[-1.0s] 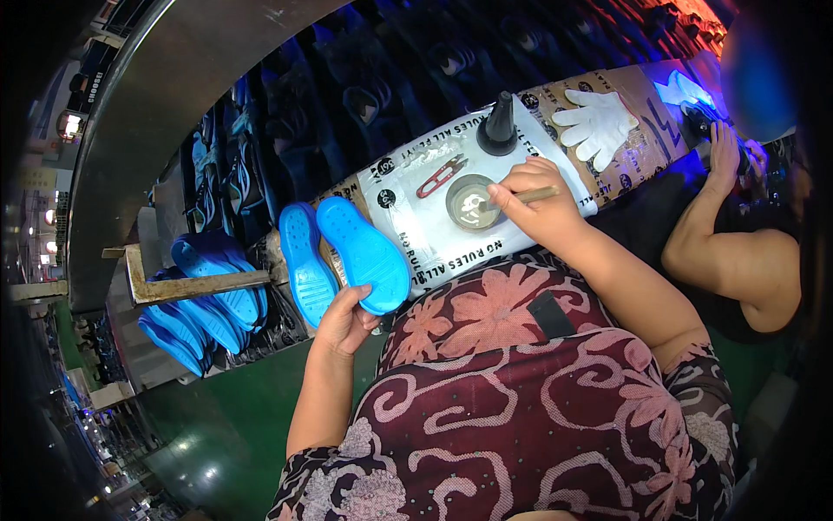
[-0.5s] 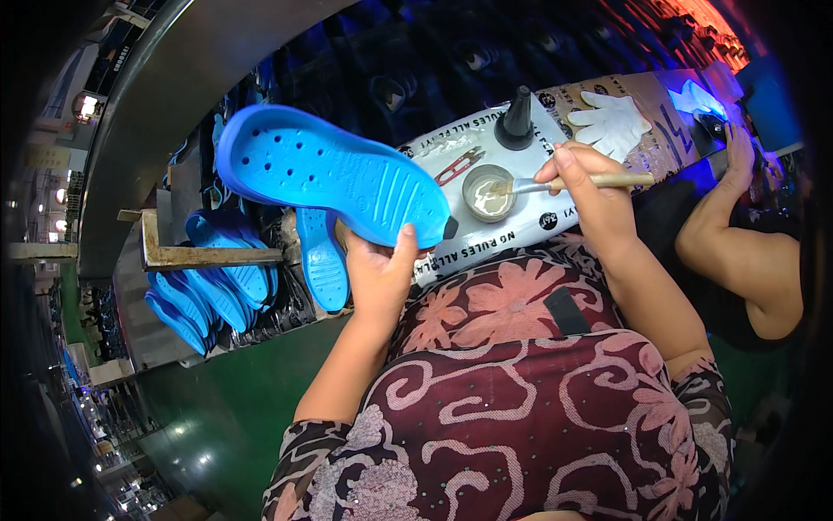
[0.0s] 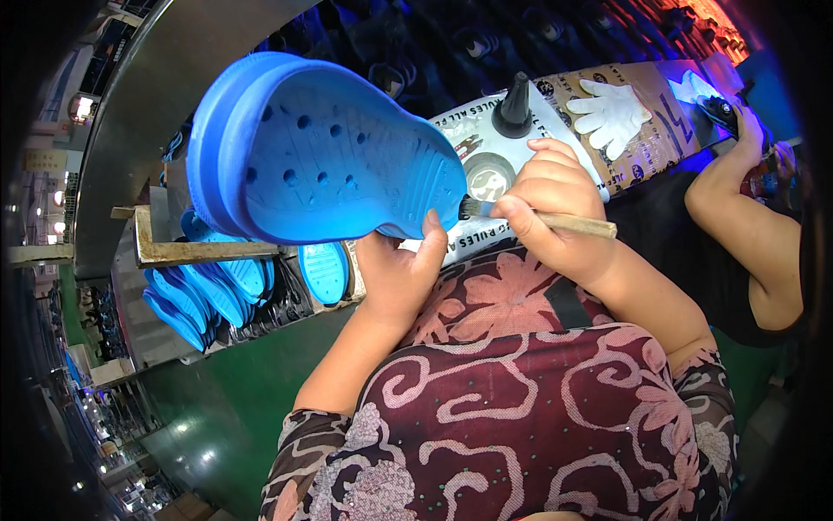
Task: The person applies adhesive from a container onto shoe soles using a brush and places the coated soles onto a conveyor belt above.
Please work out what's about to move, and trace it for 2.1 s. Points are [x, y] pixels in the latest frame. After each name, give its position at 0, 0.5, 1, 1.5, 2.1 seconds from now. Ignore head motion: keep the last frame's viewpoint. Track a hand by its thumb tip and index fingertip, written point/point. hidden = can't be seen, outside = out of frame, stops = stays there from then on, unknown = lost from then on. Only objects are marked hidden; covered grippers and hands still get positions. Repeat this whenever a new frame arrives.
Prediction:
blue shoe sole: [332, 159] [331, 138] [329, 138] [315, 136] [315, 138]
left hand: [436, 216]/[409, 190] [431, 212]/[395, 182] stops

